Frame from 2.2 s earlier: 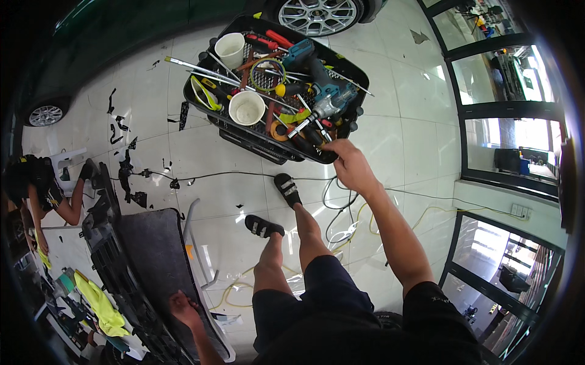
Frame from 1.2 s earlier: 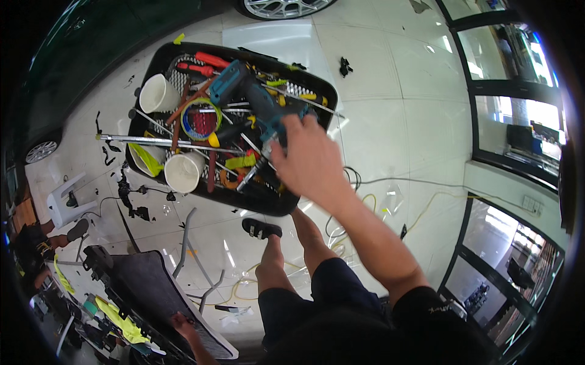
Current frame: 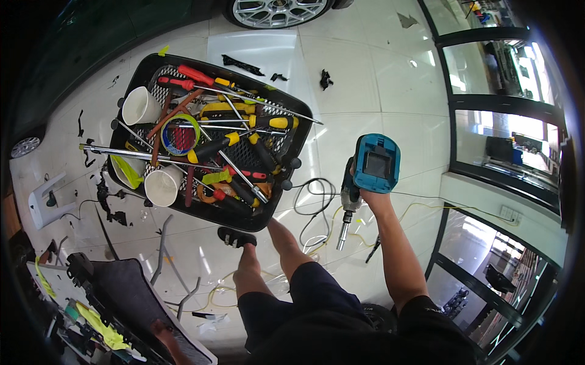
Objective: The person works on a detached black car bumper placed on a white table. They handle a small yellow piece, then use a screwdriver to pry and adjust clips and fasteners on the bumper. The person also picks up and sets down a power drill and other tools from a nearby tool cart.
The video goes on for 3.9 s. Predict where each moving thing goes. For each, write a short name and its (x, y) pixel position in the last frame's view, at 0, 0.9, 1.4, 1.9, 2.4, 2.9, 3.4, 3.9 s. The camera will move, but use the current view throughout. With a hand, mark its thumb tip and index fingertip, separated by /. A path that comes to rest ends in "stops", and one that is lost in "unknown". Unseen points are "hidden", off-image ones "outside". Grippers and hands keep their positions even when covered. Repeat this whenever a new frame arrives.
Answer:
teal cordless power drill: (366, 178) (335, 140) (272, 218) (236, 187) hidden hidden hidden hidden
yellow and black screwdriver: (254, 121) (254, 121) (254, 121) (254, 121) (254, 121) (254, 121) (229, 126) (250, 127)
left hand: (154, 319)/(156, 320) (157, 326)/(160, 327) (160, 326)/(164, 329) (160, 322)/(164, 324) (159, 319)/(163, 321) (160, 323)/(160, 324) stops
right hand: (352, 171)/(354, 161) (320, 140)/(322, 138) (296, 200)/(289, 202) (249, 184)/(243, 180) (236, 175)/(227, 172) (239, 132)/(240, 132) (220, 121)/(230, 119) (253, 127)/(256, 123)

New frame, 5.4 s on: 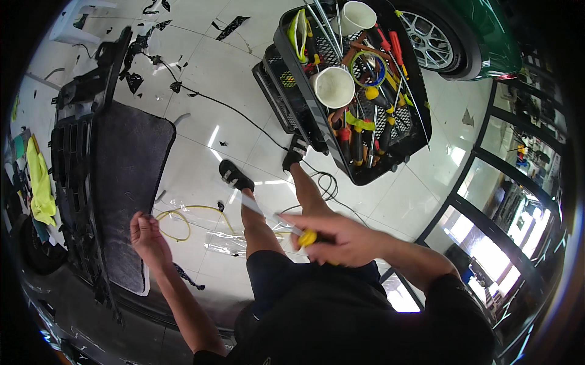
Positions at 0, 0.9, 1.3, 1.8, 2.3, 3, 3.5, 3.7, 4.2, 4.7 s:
yellow and black screwdriver: (302, 235) (252, 256) (259, 250) (279, 262) (359, 187) (381, 193) (387, 180) (399, 153) (414, 120) (426, 122)
left hand: (139, 220)/(138, 212) (156, 227)/(168, 221) (163, 224)/(178, 218) (188, 219)/(199, 216) (132, 200)/(135, 202) (135, 186)/(134, 194) (135, 196)/(131, 199) (123, 222)/(121, 225) (183, 241)/(177, 233) (354, 154)/(344, 151)
right hand: (313, 249)/(285, 208) (277, 272)/(238, 241) (286, 268)/(248, 238) (302, 266)/(265, 255) (360, 182)/(345, 167) (386, 184)/(379, 198) (386, 156)/(382, 156) (396, 159)/(401, 141) (413, 130)/(416, 115) (417, 125)/(415, 122)

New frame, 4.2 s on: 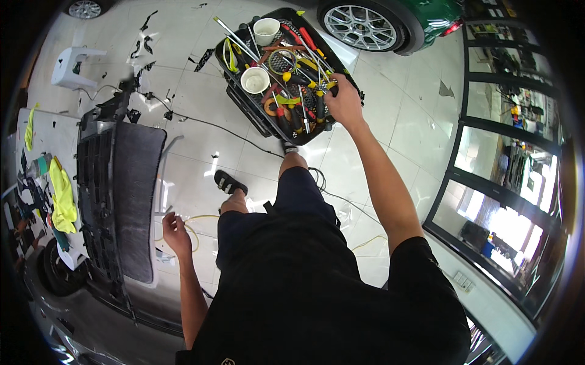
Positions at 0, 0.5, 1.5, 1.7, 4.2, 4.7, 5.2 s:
black tiered tool cart: (283, 78) (283, 78) (283, 78) (283, 78) (289, 79) (281, 84) (281, 103)
yellow and black screwdriver: (329, 84) (350, 85) (358, 102) (347, 105) hidden hidden hidden
yellow and black screwdriver: (281, 115) (284, 114) (325, 144) (317, 147) hidden hidden hidden
left hand: (177, 218)/(174, 213) (295, 126)/(288, 127) (330, 161)/(321, 167) (323, 165)/(317, 168) (343, 89)/(336, 90) (338, 105)/(335, 104) (342, 111)/(340, 117)
right hand: (330, 92)/(331, 80) (341, 89)/(340, 89) (349, 111)/(346, 109) (338, 117)/(337, 116) unknown

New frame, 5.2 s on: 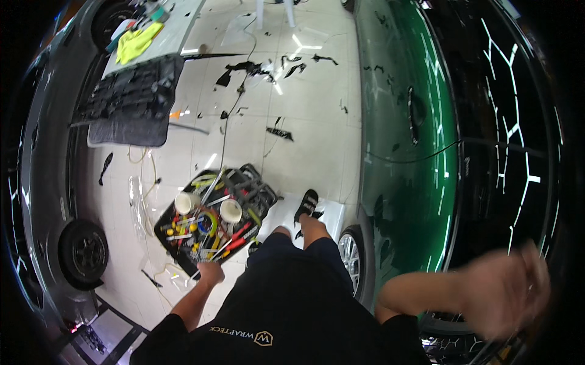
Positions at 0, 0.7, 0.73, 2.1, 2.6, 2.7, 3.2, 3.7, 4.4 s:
black tiered tool cart: (210, 224) (210, 185) (210, 177) hidden hidden hidden hidden hidden hidden
left hand: (218, 273)/(215, 272) (240, 228)/(240, 231) (241, 209)/(242, 212) outside outside outside outside outside outside

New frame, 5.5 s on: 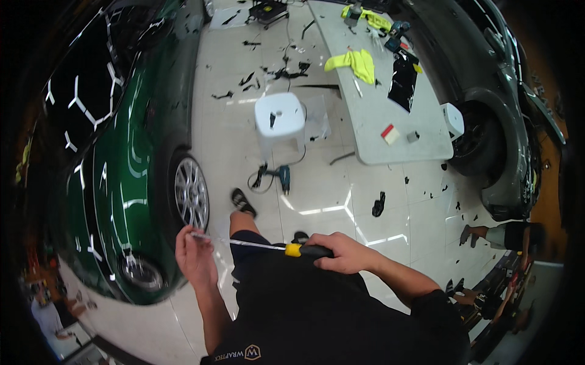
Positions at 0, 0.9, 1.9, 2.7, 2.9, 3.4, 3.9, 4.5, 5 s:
black tiered tool cart: (268, 11) (268, 11) outside outside outside outside outside outside outside
long yellow and black screwdriver: (279, 248) outside outside outside outside outside outside outside outside
left hand: (184, 236)/(189, 227) (206, 8)/(208, 9) outside outside outside outside outside outside outside
right hand: (317, 264)/(307, 250) (241, 17)/(245, 13) outside outside outside outside outside outside outside

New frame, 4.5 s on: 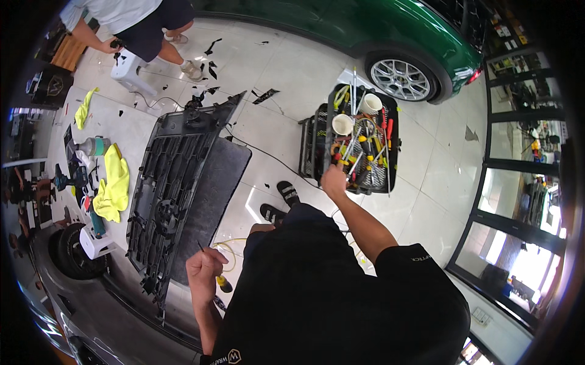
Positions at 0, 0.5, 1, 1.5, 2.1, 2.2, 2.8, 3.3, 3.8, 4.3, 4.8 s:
black tiered tool cart: (358, 141) (351, 144) (344, 146) (338, 156) (344, 169) (342, 174) (326, 217) (322, 236) (337, 235) (336, 221) (289, 280)
long yellow and black screwdriver: (217, 274) (224, 267) (243, 236) (268, 250) (258, 318) (259, 320) (229, 297) (278, 255) (284, 221) (271, 290) (274, 276)
left hand: (204, 253)/(224, 263) (211, 250)/(230, 255) (249, 234)/(259, 248) (275, 249)/(274, 256) (255, 294)/(265, 297) (258, 295)/(267, 296) (243, 271)/(246, 272) (285, 250)/(275, 260) (290, 220)/(279, 221) (284, 283)/(279, 276) (276, 281)/(270, 261)
right hand: (327, 173)/(331, 171) (316, 164)/(321, 167) (321, 198)/(332, 194) (323, 196)/(331, 188) (330, 203)/(335, 193) (330, 208)/(336, 200) (298, 251)/(304, 244) (352, 230)/(353, 224) (352, 244)/(356, 239) (352, 240)/(360, 233) (265, 279)/(261, 262)

